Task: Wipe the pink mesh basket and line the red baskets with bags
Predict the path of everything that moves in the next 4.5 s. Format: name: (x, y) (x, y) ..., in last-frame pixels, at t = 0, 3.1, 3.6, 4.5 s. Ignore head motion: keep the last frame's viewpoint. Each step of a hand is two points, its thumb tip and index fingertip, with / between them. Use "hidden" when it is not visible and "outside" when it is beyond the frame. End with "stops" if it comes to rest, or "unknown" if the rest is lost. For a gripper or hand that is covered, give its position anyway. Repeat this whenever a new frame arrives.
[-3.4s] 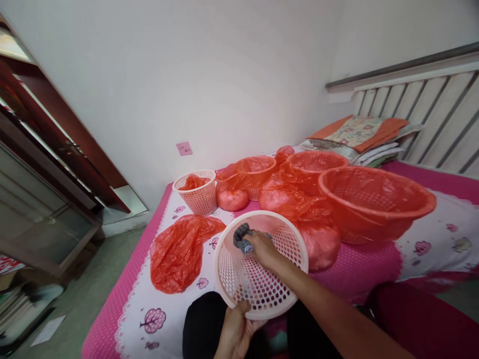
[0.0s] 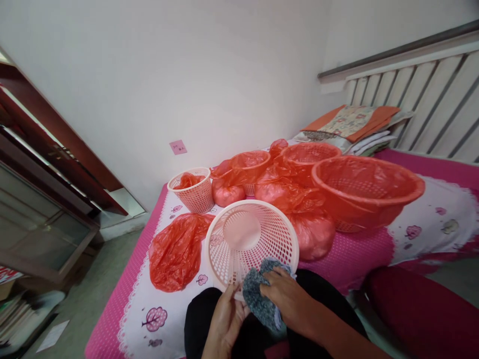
pink mesh basket: (251, 249) (253, 247) (244, 240) (241, 232)
gray cleaning cloth: (260, 294) (250, 282) (247, 285) (246, 278)
left hand: (243, 279)/(246, 279) (252, 294)/(252, 279) (241, 273)/(244, 274) (241, 264)/(245, 262)
right hand: (271, 302)/(261, 299) (263, 292)/(254, 298) (252, 299)/(249, 302) (246, 282)/(242, 285)

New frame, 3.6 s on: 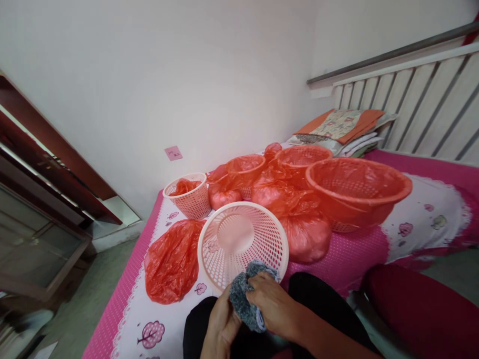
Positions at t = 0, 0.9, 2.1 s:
pink mesh basket: (242, 246) (239, 238) (227, 236)
gray cleaning cloth: (247, 293) (245, 286) (279, 281)
left hand: (240, 280)/(243, 282) (240, 271)/(244, 269) (229, 269)/(227, 266)
right hand: (253, 308)/(250, 311) (246, 290)/(242, 293) (278, 268)/(277, 264)

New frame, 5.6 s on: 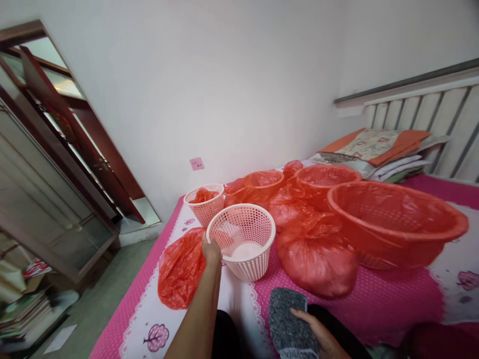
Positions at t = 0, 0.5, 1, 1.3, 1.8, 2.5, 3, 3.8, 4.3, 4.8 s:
gray cleaning cloth: hidden (296, 325) (296, 331) (292, 309) (285, 298) (278, 286) stops
pile of red plastic bags: (180, 267) (180, 267) (180, 267) (180, 267) (180, 267) (180, 267) (180, 267) (185, 280) stops

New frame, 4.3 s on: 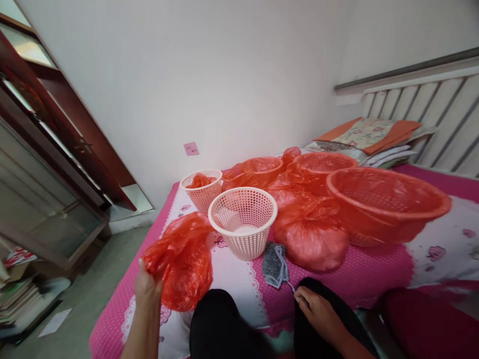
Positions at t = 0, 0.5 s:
left hand: (151, 254)/(160, 253) (177, 283)/(169, 281)

